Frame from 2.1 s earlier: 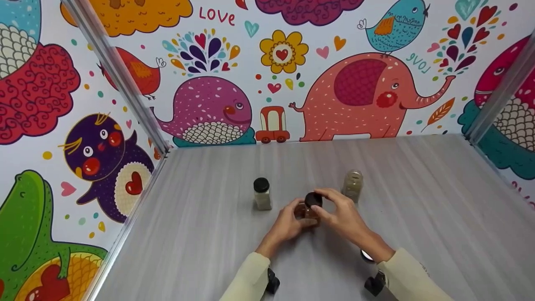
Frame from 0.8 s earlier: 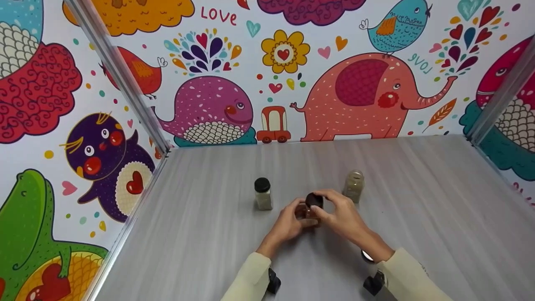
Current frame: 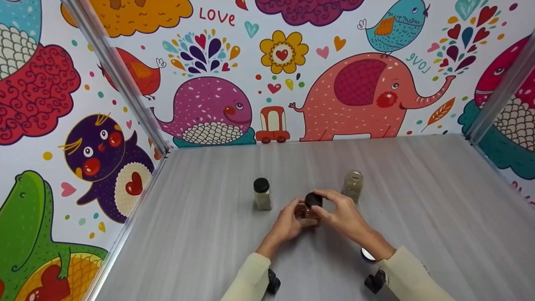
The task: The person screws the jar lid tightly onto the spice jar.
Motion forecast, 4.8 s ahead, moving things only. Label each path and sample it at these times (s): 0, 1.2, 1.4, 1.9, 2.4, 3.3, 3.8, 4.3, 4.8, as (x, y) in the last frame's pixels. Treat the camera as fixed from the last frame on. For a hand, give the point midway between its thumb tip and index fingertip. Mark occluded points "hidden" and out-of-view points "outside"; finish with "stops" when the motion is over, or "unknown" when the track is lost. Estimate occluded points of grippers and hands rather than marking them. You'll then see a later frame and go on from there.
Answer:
left hand: (314, 215) (313, 214) (306, 216) (311, 234) (337, 232) (353, 201) (352, 191) (355, 186) (356, 185)
right hand: (313, 204) (313, 203) (316, 203) (332, 211) (351, 218) (363, 236) (363, 249) (364, 258) (366, 261)

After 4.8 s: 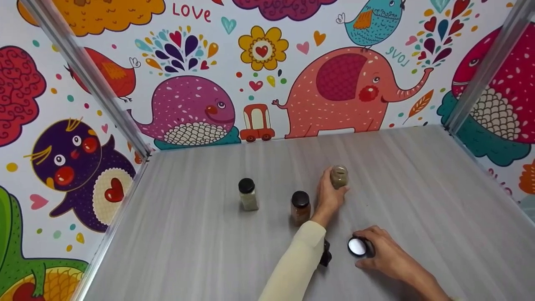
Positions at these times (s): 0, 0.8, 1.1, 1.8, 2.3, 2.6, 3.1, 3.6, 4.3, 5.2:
black jar lid: (358, 247) (357, 242) (356, 236) (364, 210) (364, 197) (364, 188) (364, 173) (357, 163) (347, 159) (340, 169)
right hand: (353, 255) (353, 248) (353, 241) (363, 214) (360, 200) (360, 190) (363, 178) (354, 166) (345, 164) (339, 174)

